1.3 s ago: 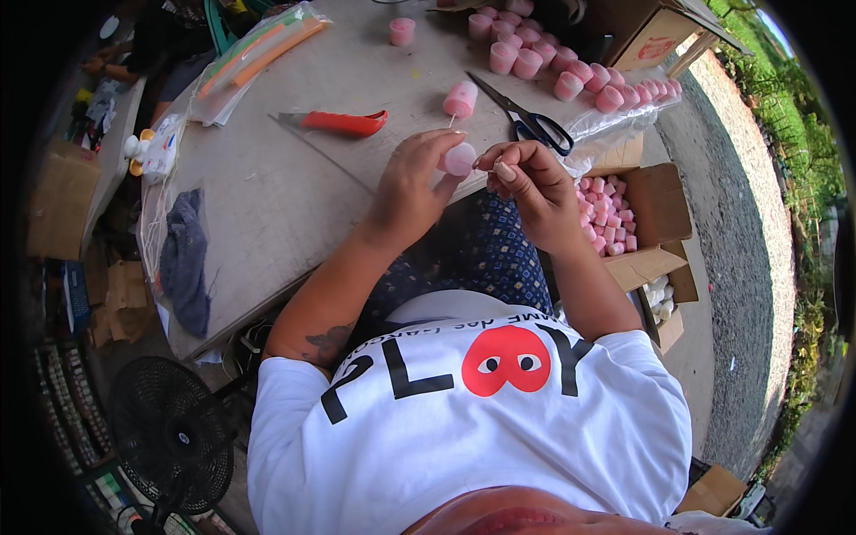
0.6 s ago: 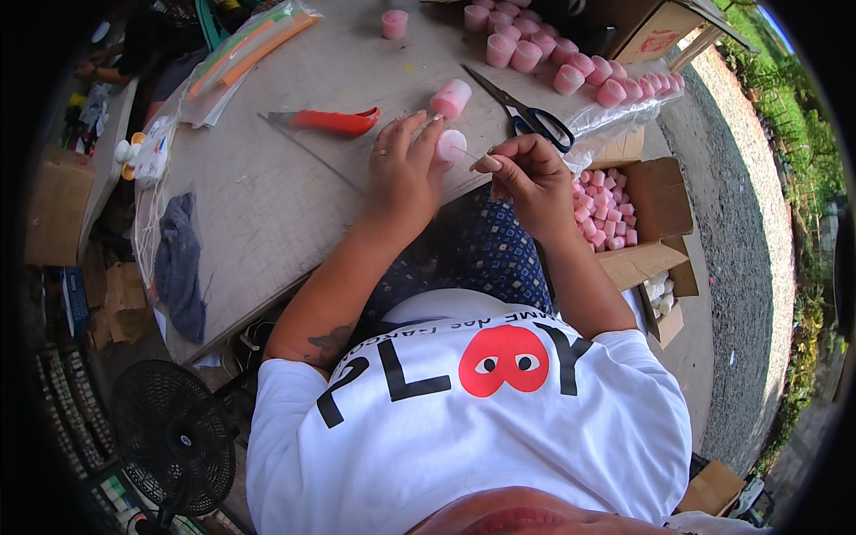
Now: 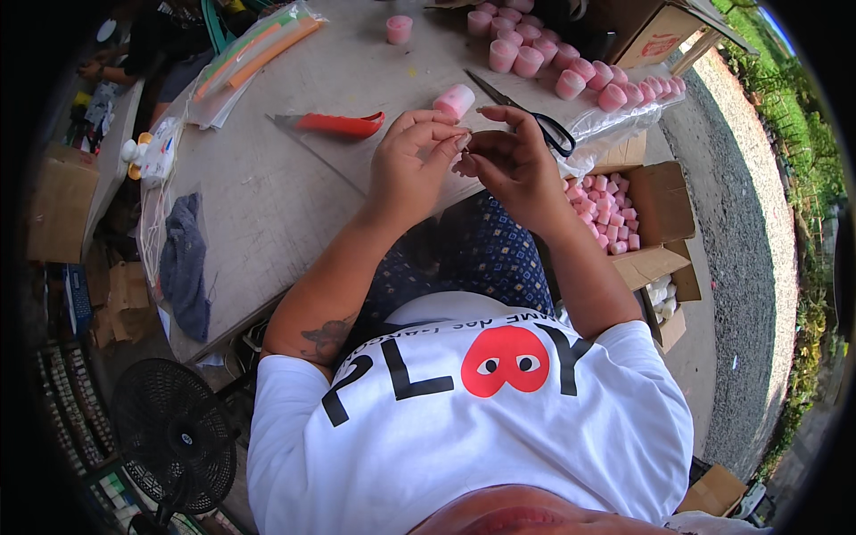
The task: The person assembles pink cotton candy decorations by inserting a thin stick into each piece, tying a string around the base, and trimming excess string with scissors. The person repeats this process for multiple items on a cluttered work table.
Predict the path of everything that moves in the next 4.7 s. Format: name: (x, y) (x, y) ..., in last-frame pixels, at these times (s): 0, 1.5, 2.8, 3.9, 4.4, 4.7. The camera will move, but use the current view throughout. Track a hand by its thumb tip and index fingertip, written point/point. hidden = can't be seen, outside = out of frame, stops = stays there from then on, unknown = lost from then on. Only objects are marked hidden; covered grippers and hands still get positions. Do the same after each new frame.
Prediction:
pink cylindrical piece with a thin stick: (461, 162) (443, 150) (413, 127) (407, 140) (395, 135) (395, 135)
pink cylindrical piece with a thin stick: (453, 102) (453, 102) (415, 96) (389, 105) stops
left hand: (461, 142)/(458, 124) (447, 148)/(437, 121) (434, 151)/(414, 102) (423, 155)/(404, 110) (421, 151)/(396, 105) (421, 152)/(397, 107)
right hand: (468, 157)/(483, 113) (461, 135)/(459, 127) (427, 129)/(411, 103) (440, 146)/(433, 134) (417, 145)/(417, 128) (415, 140)/(413, 123)

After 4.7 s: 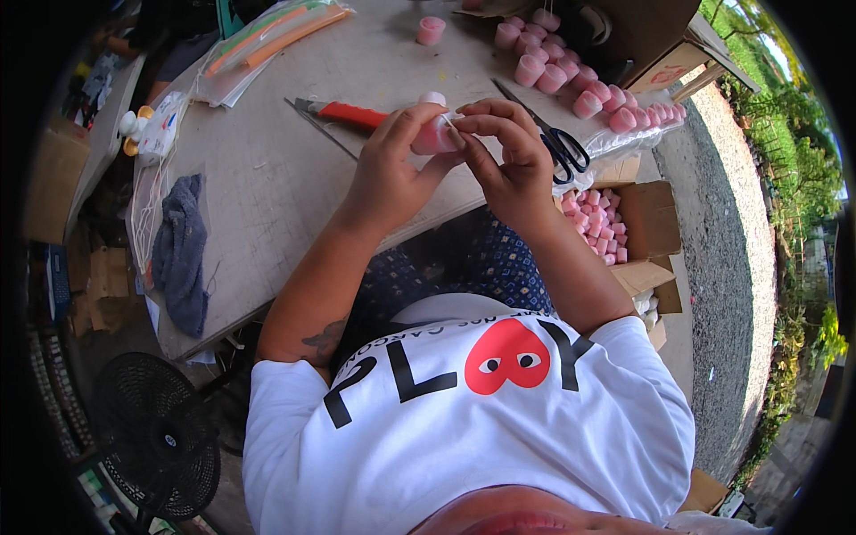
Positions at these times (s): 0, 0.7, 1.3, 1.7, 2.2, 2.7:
right hand: (455, 142)/(459, 125) (469, 144)/(474, 131) (463, 147)/(465, 129) (471, 163)/(470, 137) (475, 165)/(471, 141) (483, 136)/(478, 127)

